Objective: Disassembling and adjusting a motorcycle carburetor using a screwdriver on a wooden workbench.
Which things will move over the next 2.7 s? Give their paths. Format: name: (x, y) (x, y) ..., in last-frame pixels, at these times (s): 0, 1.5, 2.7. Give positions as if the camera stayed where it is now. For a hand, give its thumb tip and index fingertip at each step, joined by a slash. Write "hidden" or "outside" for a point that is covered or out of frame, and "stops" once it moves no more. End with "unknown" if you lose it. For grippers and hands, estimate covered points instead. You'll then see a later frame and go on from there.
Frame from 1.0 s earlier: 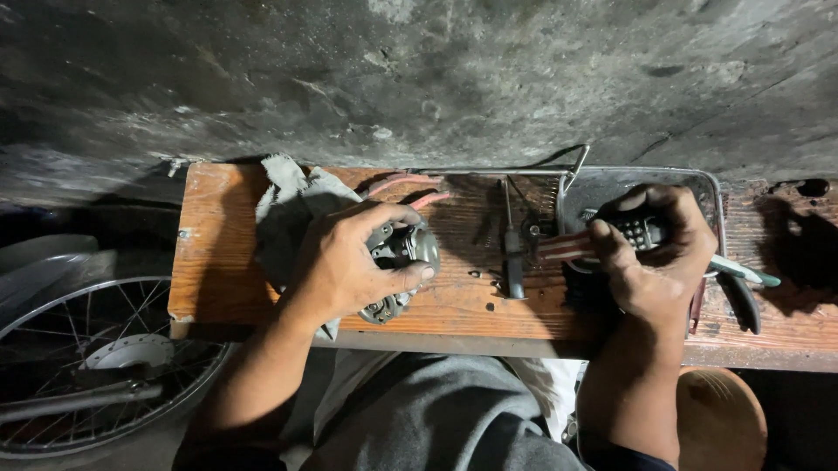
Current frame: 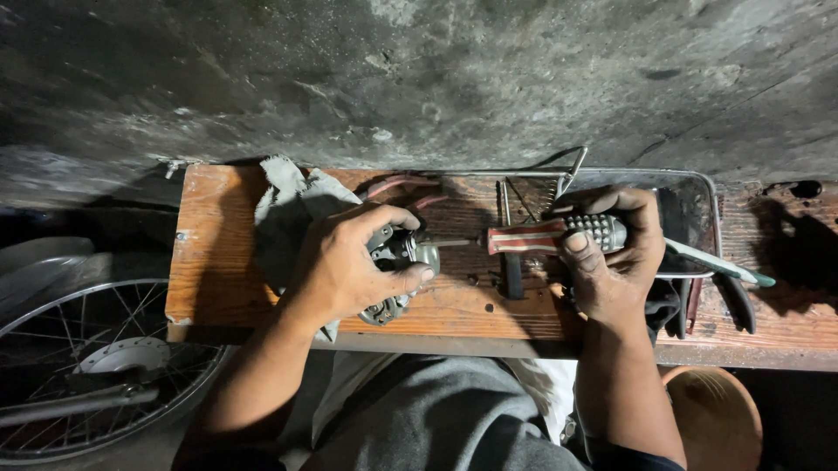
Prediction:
right hand: (587, 236)/(607, 208) (567, 244)/(604, 195) (573, 258)/(601, 195)

